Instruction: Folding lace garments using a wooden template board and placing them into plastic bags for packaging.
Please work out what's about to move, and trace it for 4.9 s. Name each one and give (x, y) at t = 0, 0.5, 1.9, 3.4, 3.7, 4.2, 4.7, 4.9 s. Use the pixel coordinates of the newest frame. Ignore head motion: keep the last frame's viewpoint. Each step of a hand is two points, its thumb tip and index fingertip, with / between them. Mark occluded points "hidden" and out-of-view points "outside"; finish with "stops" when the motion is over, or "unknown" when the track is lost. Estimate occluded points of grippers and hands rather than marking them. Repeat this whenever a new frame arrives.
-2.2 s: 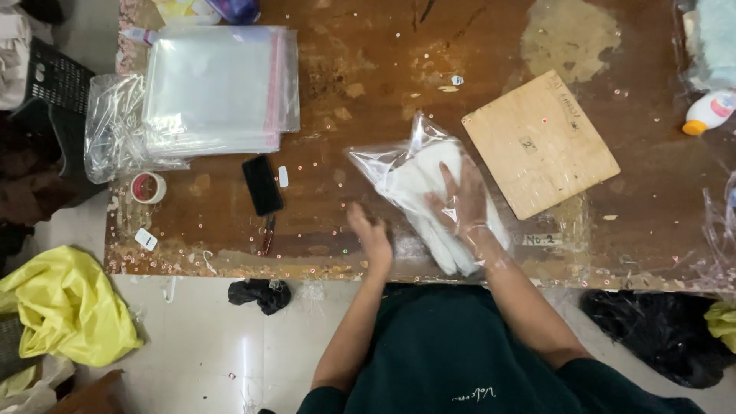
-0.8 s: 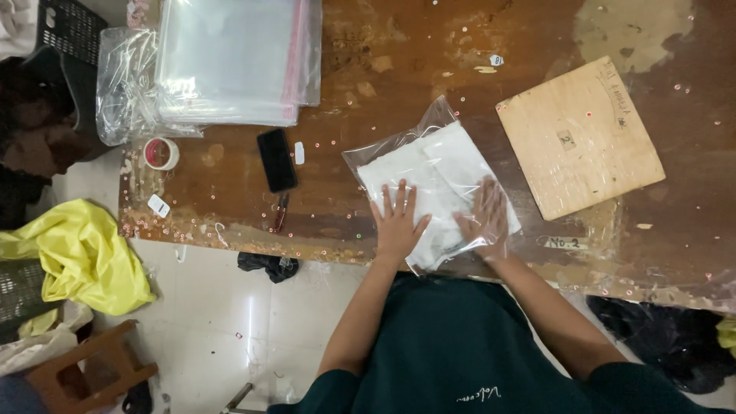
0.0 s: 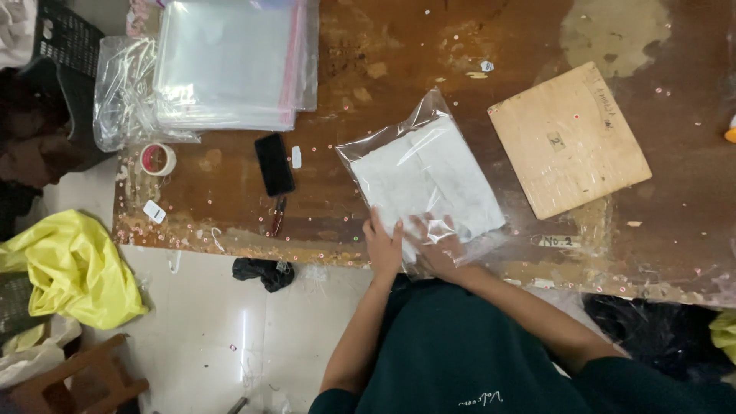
white folded garment in clear plastic bag: (423, 184) (407, 168) (444, 170) (438, 178) (436, 173) (438, 178) (439, 180) (437, 184)
left hand: (400, 222)/(373, 209) (437, 197)/(422, 183) (387, 241)/(396, 211) (387, 234)/(392, 236) (376, 234)/(381, 238) (377, 257)/(384, 254) (383, 237)/(375, 240) (381, 222)/(378, 225)
right hand: (418, 254)/(405, 237) (461, 209)/(444, 203) (499, 235)/(502, 237) (425, 262)/(427, 260) (728, 264)/(722, 266) (489, 261)/(485, 248) (499, 235)/(499, 238) (501, 221)/(501, 222)

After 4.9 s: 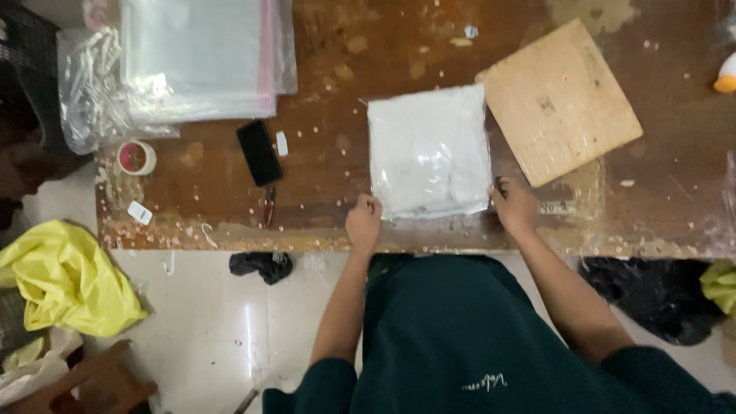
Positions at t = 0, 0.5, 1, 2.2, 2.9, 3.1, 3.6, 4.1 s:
white folded garment in clear plastic bag: (429, 153) (457, 113) (437, 134) hidden outside hidden hidden hidden
left hand: (374, 198)/(371, 200) (456, 185)/(455, 186) (402, 212)/(406, 184) (442, 223)/(455, 197) (464, 336)/(490, 332) (444, 396)/(469, 407) outside outside
right hand: (496, 186)/(496, 187) (435, 212)/(446, 200) (427, 228)/(420, 208) (444, 236)/(444, 212) (476, 339)/(495, 328) (449, 403)/(466, 399) outside outside

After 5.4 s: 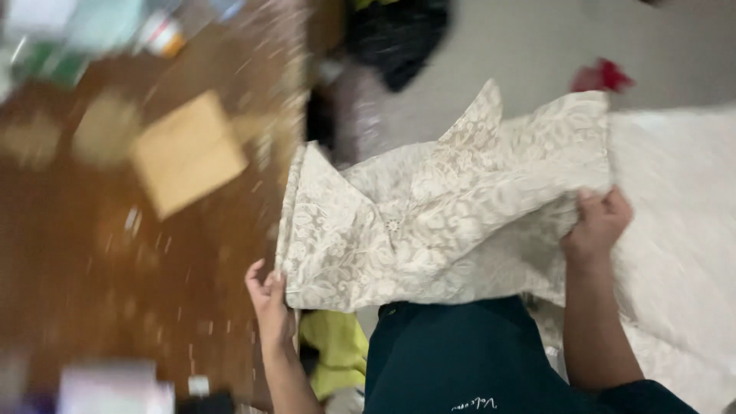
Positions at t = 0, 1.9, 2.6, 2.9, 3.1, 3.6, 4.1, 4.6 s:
beige floral lace garment: (443, 219) (139, 125) (168, 129) (171, 137) (175, 139) (161, 132) (165, 135) (150, 131)
left hand: (282, 274)/(264, 264) (136, 275)/(130, 276) (188, 271)/(196, 272) (201, 270)/(212, 277) (205, 270)/(205, 275) (225, 160)/(219, 151) (229, 152)/(214, 144) (166, 150)/(158, 146)
right hand: (577, 195)/(591, 210) (239, 30)/(237, 28) (264, 37)/(267, 41) (277, 49)/(281, 51) (265, 53)/(268, 46) (224, 39)/(217, 34) (229, 29)/(238, 27) unknown

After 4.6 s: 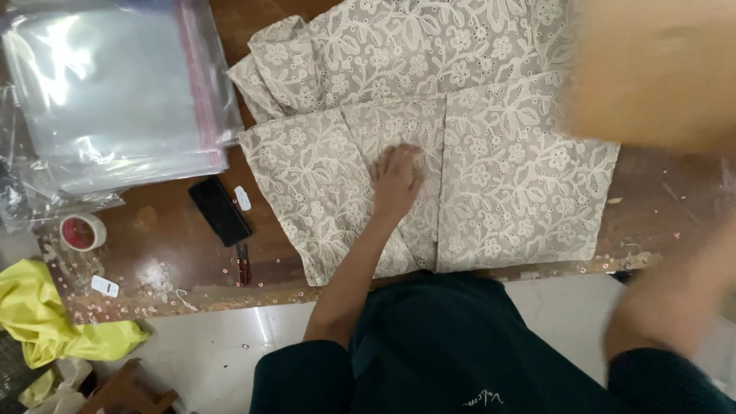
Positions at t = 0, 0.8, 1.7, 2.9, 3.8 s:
square wooden template board: hidden (411, 54) (419, 36) stops
beige floral lace garment: (435, 132) (423, 155) (438, 165) (475, 174) (471, 212)
left hand: (419, 172)/(418, 149) (335, 181)/(327, 165) (359, 245)/(359, 232) (423, 282)/(425, 259) (378, 310)/(393, 289)

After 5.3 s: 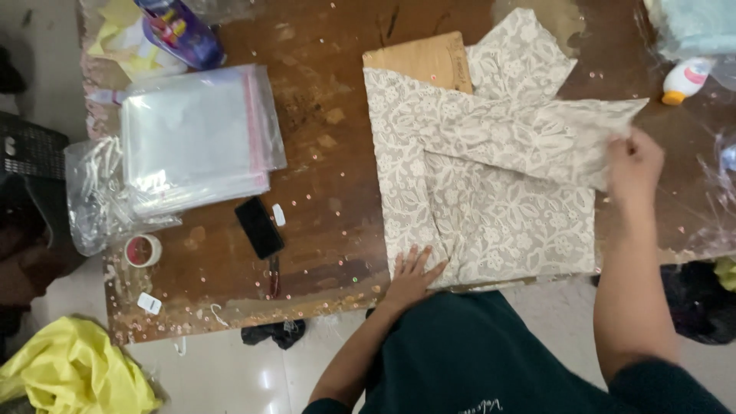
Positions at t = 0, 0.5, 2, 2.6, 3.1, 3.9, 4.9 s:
beige floral lace garment: (489, 167) (481, 165) (473, 141) (433, 157) (421, 161) (409, 169) (402, 161)
left hand: (446, 291)/(446, 258) (431, 286)/(428, 280) (489, 223)/(486, 203) (448, 262)/(441, 266) (424, 274)/(427, 253) (389, 260)/(382, 241) (260, 188)/(248, 184)
right hand: (608, 141)/(603, 146) (456, 279)/(448, 260) (478, 162)/(478, 151) (450, 104)/(460, 91) (452, 216)/(459, 198) (392, 182)/(386, 182) (397, 165)/(400, 142)

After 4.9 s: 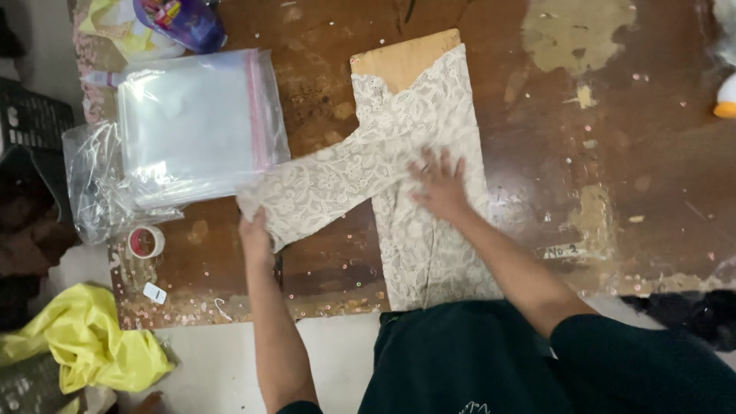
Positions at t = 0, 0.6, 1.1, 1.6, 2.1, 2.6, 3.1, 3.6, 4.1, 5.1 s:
square wooden template board: (408, 69) (408, 69) (408, 69) (408, 69) (408, 69) (405, 153) (411, 183) (410, 179) (449, 251) (463, 290)
beige floral lace garment: (420, 178) (428, 159) (429, 170) (429, 170) (427, 161) (429, 221) (434, 255) (433, 252) (441, 221) (431, 229)
left hand: (267, 204)/(255, 197) (508, 172)/(508, 143) (399, 227)/(391, 207) (372, 256)/(382, 237) (374, 204)/(375, 203) (385, 247)/(376, 238) (435, 262)/(431, 235) (389, 251)/(366, 240) (372, 260)/(360, 246) (395, 266)/(384, 254)
right hand: (415, 180)/(419, 154) (403, 197)/(417, 200) (411, 197)/(415, 183) (509, 220)/(511, 194) (466, 170)/(471, 168) (477, 229)/(481, 235) (439, 242)/(439, 219) (466, 238)/(485, 227) (490, 225)/(492, 212) (494, 243)/(499, 236)

